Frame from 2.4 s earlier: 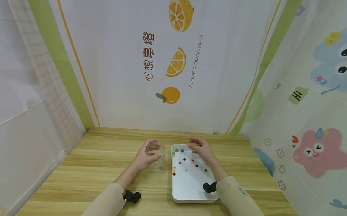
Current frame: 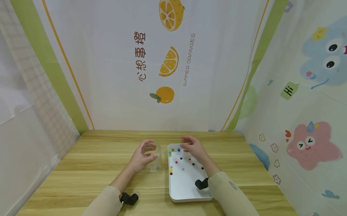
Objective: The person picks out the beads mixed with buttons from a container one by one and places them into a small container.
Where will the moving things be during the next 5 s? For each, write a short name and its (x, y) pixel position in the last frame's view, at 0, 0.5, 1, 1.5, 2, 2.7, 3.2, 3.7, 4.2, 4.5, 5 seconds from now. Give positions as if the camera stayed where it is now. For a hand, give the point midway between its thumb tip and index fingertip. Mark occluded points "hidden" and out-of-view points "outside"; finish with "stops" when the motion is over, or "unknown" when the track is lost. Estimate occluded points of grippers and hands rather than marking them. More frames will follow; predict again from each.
small green bead: (170, 155) (170, 155) (170, 155) (170, 155) (170, 155) (169, 155) (170, 155) (170, 156) (171, 154) (172, 152) (175, 149)
right hand: (178, 141) (174, 143) (170, 148) (169, 152) (167, 155) (167, 156) (168, 158) (168, 158) (168, 155) (169, 153) (172, 149)

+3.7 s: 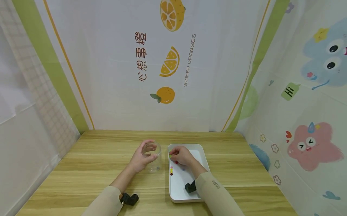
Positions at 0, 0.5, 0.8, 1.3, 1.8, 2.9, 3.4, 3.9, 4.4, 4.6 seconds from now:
small green bead: (170, 156) (171, 154) (172, 152) (175, 149) (178, 146) (179, 138) (175, 137) (171, 136) (166, 137) (164, 137)
right hand: (168, 158) (168, 155) (170, 154) (172, 150) (175, 146) (176, 139) (172, 138) (168, 137) (163, 138) (161, 138)

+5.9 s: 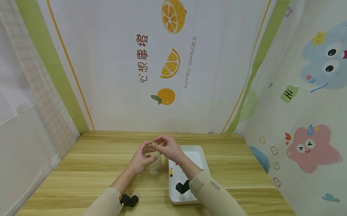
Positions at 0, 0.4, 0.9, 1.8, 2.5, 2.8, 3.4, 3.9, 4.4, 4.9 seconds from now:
right hand: (150, 145) (149, 146) (151, 142) (163, 141) (176, 142) (178, 143) (181, 145) (181, 147) (178, 148) (177, 152)

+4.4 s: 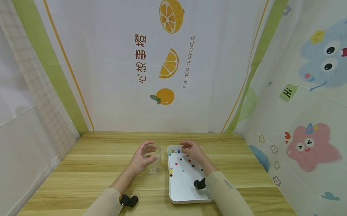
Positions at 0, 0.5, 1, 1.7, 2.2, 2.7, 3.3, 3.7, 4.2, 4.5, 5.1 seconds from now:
dark blue bead: (179, 152) (179, 152) (179, 152) (179, 152) (179, 153) (179, 152) (179, 151) (179, 149) (181, 146) (183, 144) (184, 142)

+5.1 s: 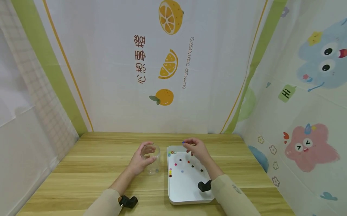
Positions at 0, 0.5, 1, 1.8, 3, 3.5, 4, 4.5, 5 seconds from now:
dark blue bead: (183, 142) (180, 141) (175, 139) (164, 137) (153, 143) (152, 143) (154, 153) (157, 162) (157, 162)
right hand: (181, 143) (177, 142) (173, 140) (160, 139) (149, 145) (148, 145) (148, 143) (151, 141) (159, 140)

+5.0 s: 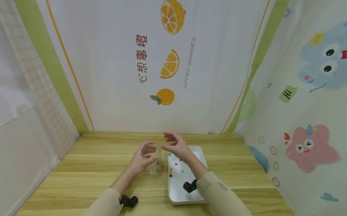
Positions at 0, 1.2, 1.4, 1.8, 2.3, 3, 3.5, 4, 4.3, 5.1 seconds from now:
right hand: (160, 140) (177, 142) (178, 143) (178, 145) (177, 148) (174, 151) (173, 152) (173, 153) stops

